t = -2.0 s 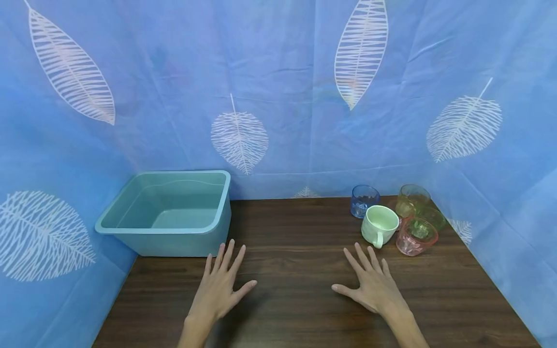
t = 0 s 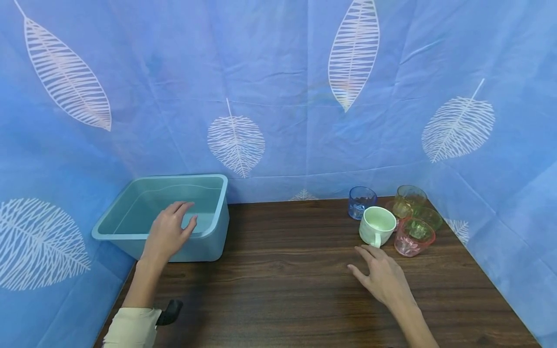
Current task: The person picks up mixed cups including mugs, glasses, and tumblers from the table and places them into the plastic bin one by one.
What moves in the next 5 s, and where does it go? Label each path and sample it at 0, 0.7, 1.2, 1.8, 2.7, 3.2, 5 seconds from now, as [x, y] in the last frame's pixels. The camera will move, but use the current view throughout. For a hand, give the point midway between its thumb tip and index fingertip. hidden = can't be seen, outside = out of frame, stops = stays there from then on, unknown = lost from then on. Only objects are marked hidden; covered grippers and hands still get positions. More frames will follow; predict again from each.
teal plastic bin: [167, 217] [167, 217] [167, 217] [167, 217] [167, 217] [167, 217] [183, 223]
left hand: [201, 212] [171, 208] [156, 208] [142, 208] [136, 208] [139, 211] [133, 203]
right hand: [360, 257] [362, 256] [363, 256] [364, 256] [369, 256] [374, 253] [383, 252]

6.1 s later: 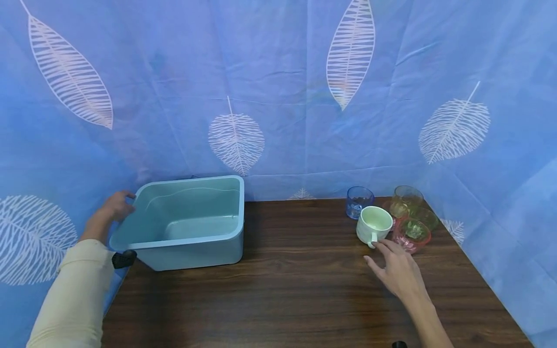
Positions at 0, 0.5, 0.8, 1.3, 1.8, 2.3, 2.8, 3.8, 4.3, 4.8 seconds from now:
teal plastic bin: hidden hidden [192, 223] [195, 224] [202, 226] [206, 227] [211, 229] [220, 233] [224, 235] [227, 236]
right hand: [377, 251] [374, 250] [375, 248] [380, 247] [382, 245] [383, 240] [383, 237] [383, 233] [385, 230] [389, 229]

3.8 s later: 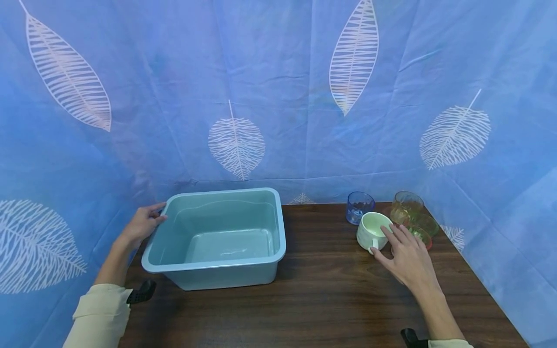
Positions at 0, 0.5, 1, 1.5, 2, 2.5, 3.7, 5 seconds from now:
teal plastic bin: [219, 238] [223, 240] [227, 242] [230, 244] [233, 245] [237, 246] [253, 250] [269, 255]
left hand: [172, 209] [175, 211] [177, 214] [181, 215] [183, 217] [187, 218] [200, 218] [212, 223]
right hand: [384, 239] [386, 236] [390, 235] [392, 232] [394, 230] [392, 225] [382, 213] [377, 208]

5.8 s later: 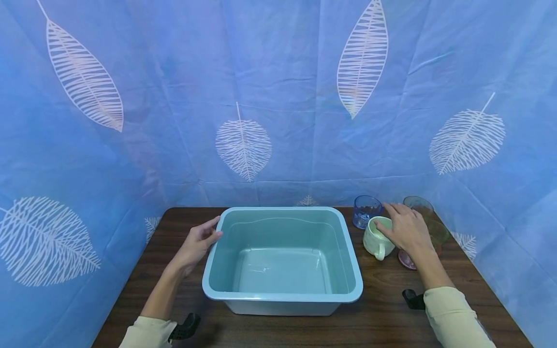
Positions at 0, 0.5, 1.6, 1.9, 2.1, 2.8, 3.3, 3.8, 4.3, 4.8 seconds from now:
teal plastic bin: [283, 259] [287, 260] [297, 264] [299, 265] stops
left hand: [227, 224] [231, 225] [239, 228] stops
right hand: [387, 213] [389, 212] [384, 208] [381, 207] [379, 206] [378, 205] [378, 206] [375, 206] stops

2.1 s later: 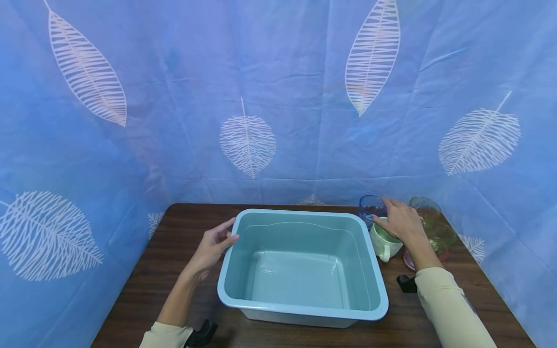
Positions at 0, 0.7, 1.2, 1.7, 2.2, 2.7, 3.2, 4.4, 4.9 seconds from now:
clear blue tumbler: [372, 211] [372, 211] [372, 211] [372, 211] [372, 211] [369, 209] [371, 208] [380, 200] [383, 198]
right hand: [385, 207] [384, 206] [384, 207] [381, 206] [381, 204] [378, 203] [380, 200] [396, 189] [406, 187]

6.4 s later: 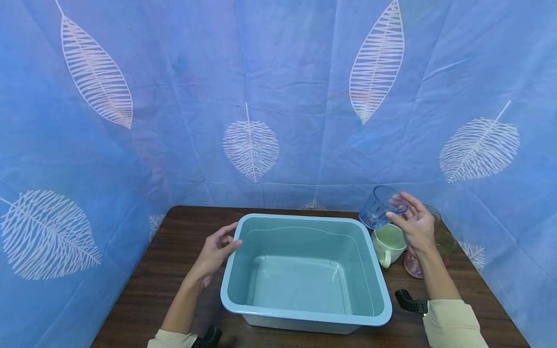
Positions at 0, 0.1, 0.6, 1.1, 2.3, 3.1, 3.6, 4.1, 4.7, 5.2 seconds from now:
clear blue tumbler: [381, 207] [382, 207] [382, 204] [378, 204] [359, 213] [353, 223] [349, 229] [347, 235] [341, 239] [334, 238]
right hand: [400, 203] [400, 203] [400, 199] [397, 200] [378, 207] [369, 216] [363, 222] [357, 227] [351, 232] [344, 230]

